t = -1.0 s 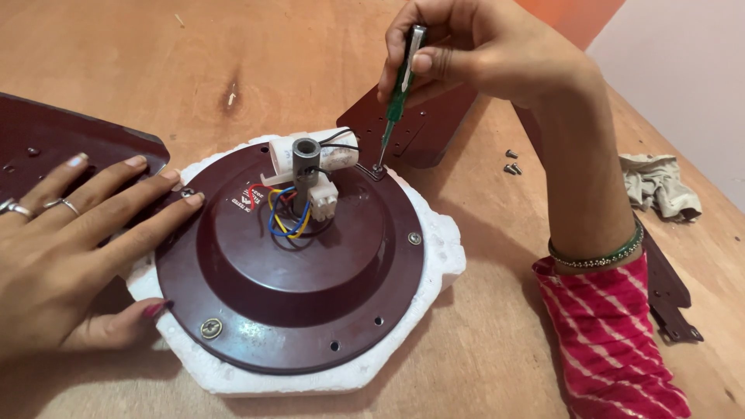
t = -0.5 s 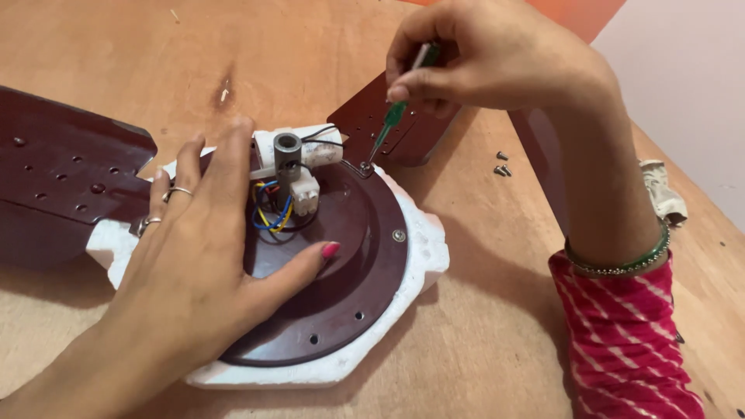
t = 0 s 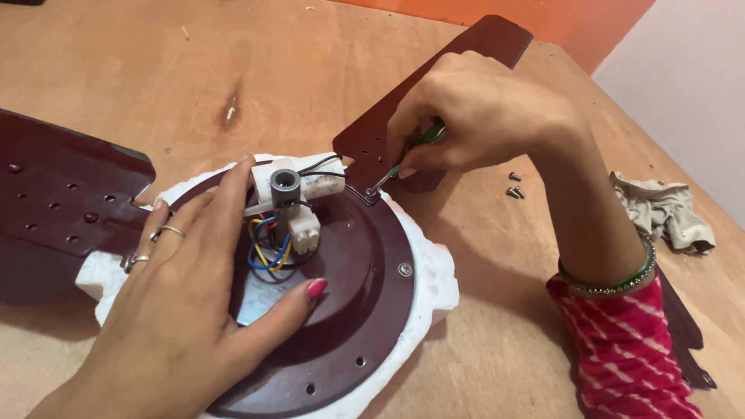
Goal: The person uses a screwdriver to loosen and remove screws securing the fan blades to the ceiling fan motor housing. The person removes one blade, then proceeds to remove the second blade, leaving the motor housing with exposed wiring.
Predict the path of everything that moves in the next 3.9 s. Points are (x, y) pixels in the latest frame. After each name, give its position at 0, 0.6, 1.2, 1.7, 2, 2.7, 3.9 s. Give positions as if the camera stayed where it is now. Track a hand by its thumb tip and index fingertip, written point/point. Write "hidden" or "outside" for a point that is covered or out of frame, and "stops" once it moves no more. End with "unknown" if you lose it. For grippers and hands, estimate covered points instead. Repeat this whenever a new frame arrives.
green-handled screwdriver: (417, 142) (427, 150) (351, 75) (309, 213) (332, 198) (339, 180) (161, 160)
maroon ceiling fan motor with attached blades: (285, 277) (285, 277) (285, 277) (282, 283) (288, 279) (287, 273) (248, 258)
white foam packing base: (367, 390) (367, 390) (367, 390) (367, 390) outside outside (286, 394)
left hand: (306, 296)/(229, 163) (300, 294)/(231, 161) (125, 176)/(139, 179) (123, 219)/(94, 154) (140, 208)/(87, 166) (154, 194)/(155, 208) (267, 343)/(227, 281)
right hand: (416, 167)/(398, 158) (417, 174)/(396, 153) (364, 111)/(365, 98) (259, 232)/(272, 204) (285, 221)/(308, 198) (298, 219)/(328, 196) (185, 180)/(146, 160)

